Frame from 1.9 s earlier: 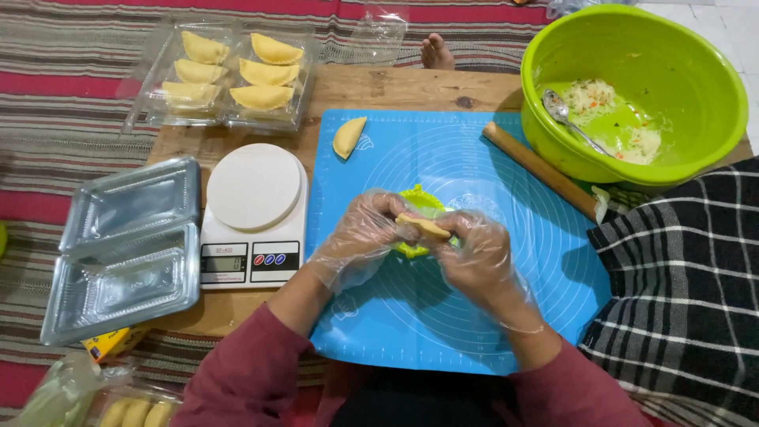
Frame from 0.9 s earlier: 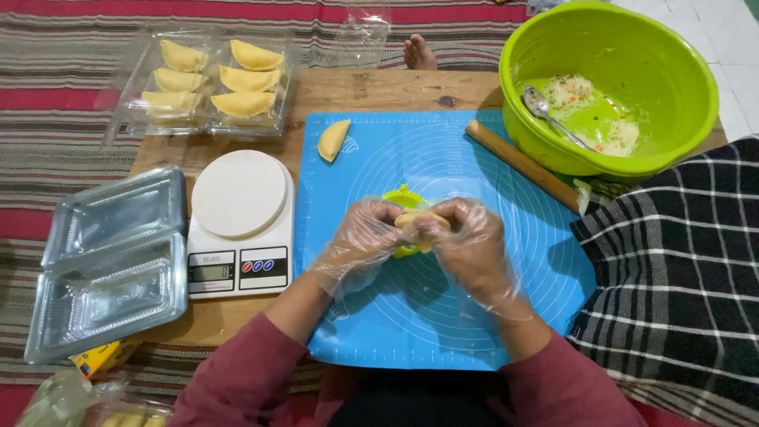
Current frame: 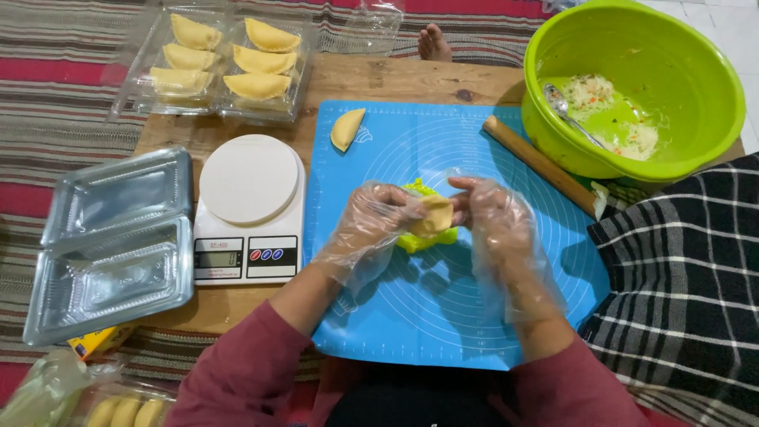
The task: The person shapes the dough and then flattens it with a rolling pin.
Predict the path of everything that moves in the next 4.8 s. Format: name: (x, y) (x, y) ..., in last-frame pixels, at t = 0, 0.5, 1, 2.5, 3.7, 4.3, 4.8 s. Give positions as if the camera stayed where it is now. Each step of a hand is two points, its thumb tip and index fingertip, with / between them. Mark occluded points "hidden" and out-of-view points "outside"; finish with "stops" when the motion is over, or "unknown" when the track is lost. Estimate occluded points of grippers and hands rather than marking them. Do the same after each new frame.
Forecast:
pale yellow piece of dough: (434, 215) (421, 216) (424, 206) (443, 211) (431, 204) (444, 219) (452, 217)
left hand: (440, 210)/(426, 209) (437, 189)/(427, 182) (436, 216)/(426, 186) (461, 221)/(444, 205) (459, 218)/(438, 196) (468, 223)/(456, 208) (465, 235)/(457, 217)
right hand: (475, 187)/(455, 181) (425, 216)/(416, 207) (421, 215)/(429, 195) (471, 205)/(465, 202) (433, 209)/(444, 222) (439, 203)/(445, 211) (427, 208)/(444, 212)

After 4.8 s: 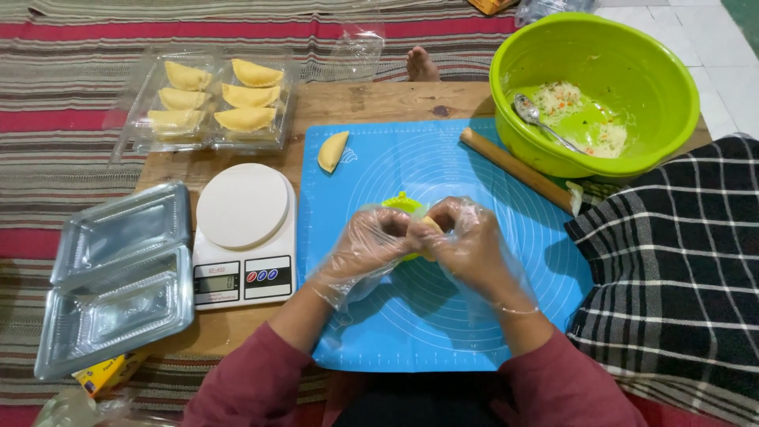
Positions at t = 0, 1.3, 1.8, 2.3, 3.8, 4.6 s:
pale yellow piece of dough: (429, 230) (424, 229) (413, 211) (420, 215) (410, 205) (414, 218)
left hand: (443, 246)/(436, 229) (437, 237)/(415, 230) (433, 230)/(409, 224) (440, 230)/(424, 222) (411, 204)/(402, 185) (424, 220)/(413, 206)
right hand: (403, 223)/(422, 225) (421, 206)/(423, 227) (404, 228)/(417, 237) (411, 215)/(434, 234) (415, 214)/(428, 229) (405, 213)/(415, 238)

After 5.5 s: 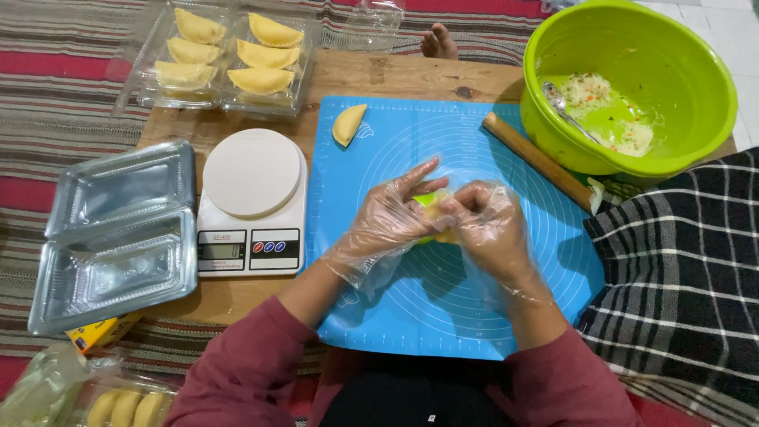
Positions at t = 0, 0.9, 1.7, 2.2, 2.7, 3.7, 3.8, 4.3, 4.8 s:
pale yellow piece of dough: (440, 217) (445, 209) (448, 194) (483, 202) (473, 201) stops
wooden rolling pin: (541, 164) (541, 164) (541, 164) (541, 164) (537, 157) (488, 197) (488, 197) (504, 207) (496, 207)
lime green dumpling mold: (429, 213) (429, 213) (429, 213) (393, 200) (372, 189) (356, 182) stops
left hand: (454, 229)/(438, 157) (440, 212)/(422, 204) (465, 224)/(447, 200) (366, 167)/(374, 160) (426, 208)/(431, 188) (440, 187)/(434, 152) (432, 187)/(423, 150) (456, 198)/(437, 196) (450, 208)/(444, 196)
right hand: (439, 201)/(445, 207) (509, 164)/(446, 190) (439, 194)/(444, 194) (483, 187)/(490, 194) (532, 174)/(555, 174) (468, 208)/(464, 184) (459, 214)/(469, 199) (490, 213)/(478, 194) (488, 218)/(473, 192)

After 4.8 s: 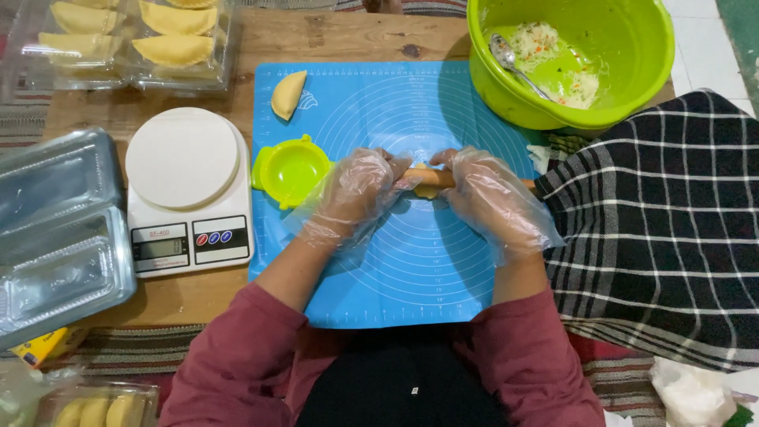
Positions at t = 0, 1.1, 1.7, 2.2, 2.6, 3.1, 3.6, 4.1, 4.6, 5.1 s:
pale yellow piece of dough: (426, 183) (426, 183) (426, 184) (429, 173) (428, 170) (429, 182) (423, 200) (417, 208) (416, 176) (422, 161)
wooden rolling pin: (457, 181) (454, 194) (459, 184) (452, 168) (455, 169) (462, 181) (464, 203) (457, 211) (455, 176) (453, 165)
left hand: (410, 184)/(403, 171) (416, 150)/(407, 115) (413, 148)/(404, 114) (404, 125)/(396, 91) (409, 113)/(398, 77) (413, 145)/(407, 116) (419, 175)/(413, 147) (412, 190)/(405, 157) (402, 133)/(393, 97) (401, 106)/(392, 71)
right hand: (449, 193)/(432, 165) (452, 156)/(453, 134) (453, 166)/(448, 113) (452, 135)/(443, 93) (467, 111)/(459, 99) (467, 171)/(454, 158) (467, 189)/(465, 197) (462, 195)/(458, 198) (461, 151)/(454, 144) (460, 142)/(454, 134)

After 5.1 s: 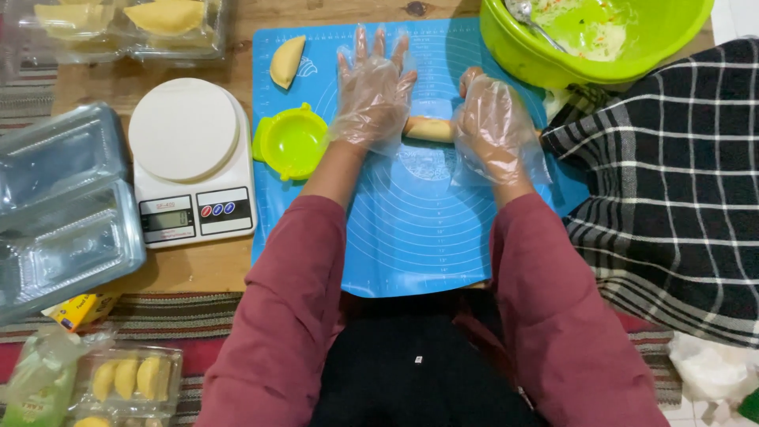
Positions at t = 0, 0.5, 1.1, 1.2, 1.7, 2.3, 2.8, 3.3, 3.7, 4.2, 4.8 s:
pale yellow piece of dough: (432, 129) (434, 125) (436, 138) (438, 138) (441, 147) (439, 162) (436, 175) (434, 157) (433, 161) (428, 153) (419, 144)
wooden rolling pin: (467, 134) (471, 129) (475, 140) (477, 140) (486, 151) (486, 166) (482, 178) (478, 165) (485, 171) (472, 169) (464, 169)
left hand: (413, 72)/(403, 33) (415, 60)/(403, 27) (423, 98)/(417, 63) (424, 104)/(419, 68) (431, 133)/(427, 94) (425, 156)/(430, 120) (426, 179)/(432, 138) (430, 175)/(431, 142) (432, 138)/(420, 142) (422, 121)/(421, 130) (407, 113)/(405, 125)
right hand: (476, 110)/(470, 101) (476, 110)/(468, 102) (479, 129)/(473, 130) (476, 128)/(471, 129) (477, 142)/(475, 140) (463, 164)/(465, 158) (459, 182)/(459, 171) (464, 150)/(462, 136) (445, 150)/(452, 133) (455, 178)/(459, 159) (461, 180)/(456, 162)

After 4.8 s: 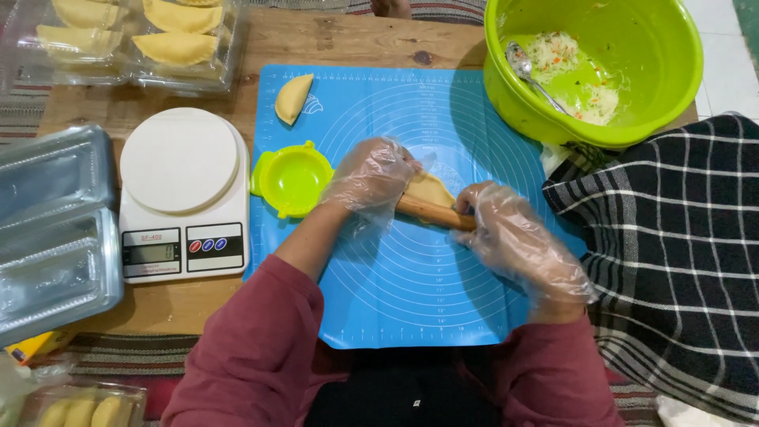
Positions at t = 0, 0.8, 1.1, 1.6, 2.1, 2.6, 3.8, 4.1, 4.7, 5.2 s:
pale yellow piece of dough: (427, 195) (422, 174) (449, 189) (447, 190) (447, 190) (457, 182) (457, 197) (457, 215) (458, 226) (457, 226)
wooden rolling pin: (470, 222) (468, 221) (526, 155) (462, 186) (478, 186) (484, 183) (490, 199) (499, 222) (499, 230) (497, 233)
left hand: (417, 165)/(414, 175) (413, 153)/(408, 159) (435, 177)/(431, 181) (388, 108)/(384, 94) (447, 155)/(437, 114) (442, 142)/(435, 102) (446, 152)/(446, 110) (448, 174)/(451, 131) (442, 193)/(447, 154) (441, 194)/(443, 167)
right hand: (467, 232)/(462, 214) (503, 219)/(480, 207) (509, 180)/(524, 148) (471, 196)/(464, 173) (484, 156)/(490, 167) (499, 150)/(475, 135) (496, 182)/(478, 164) (487, 200)/(477, 185) (506, 179)/(498, 169) (487, 191)/(491, 188)

